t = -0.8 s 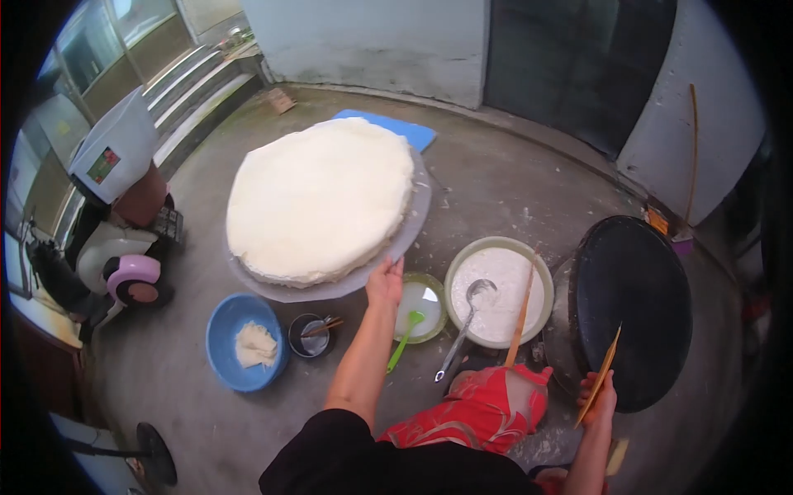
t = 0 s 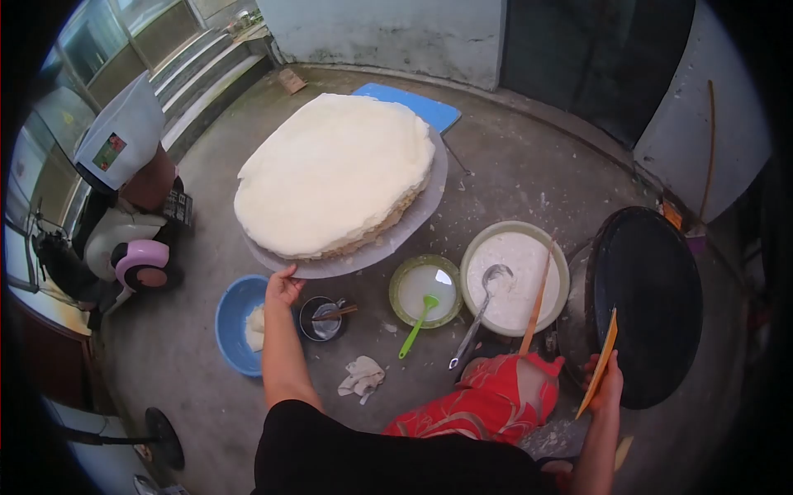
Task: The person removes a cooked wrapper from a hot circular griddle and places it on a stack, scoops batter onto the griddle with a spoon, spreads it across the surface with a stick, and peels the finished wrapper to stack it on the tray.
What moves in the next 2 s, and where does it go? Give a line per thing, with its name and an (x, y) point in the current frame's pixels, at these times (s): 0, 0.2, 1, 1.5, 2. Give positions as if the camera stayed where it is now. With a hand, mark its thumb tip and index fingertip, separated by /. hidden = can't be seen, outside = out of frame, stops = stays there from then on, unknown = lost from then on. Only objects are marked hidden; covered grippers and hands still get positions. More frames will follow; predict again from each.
flat orange bamboo stick: (600, 364) (605, 370) (597, 367) (597, 370) (599, 381)
left hand: (297, 269)/(300, 263) (344, 287)/(352, 273) (346, 298)/(353, 292) (389, 295)/(390, 297) (387, 187)/(386, 164)
right hand: (618, 350)/(597, 358) (623, 356)/(601, 365) (614, 353)/(595, 360) (613, 359)/(595, 365) (617, 369)/(597, 375)

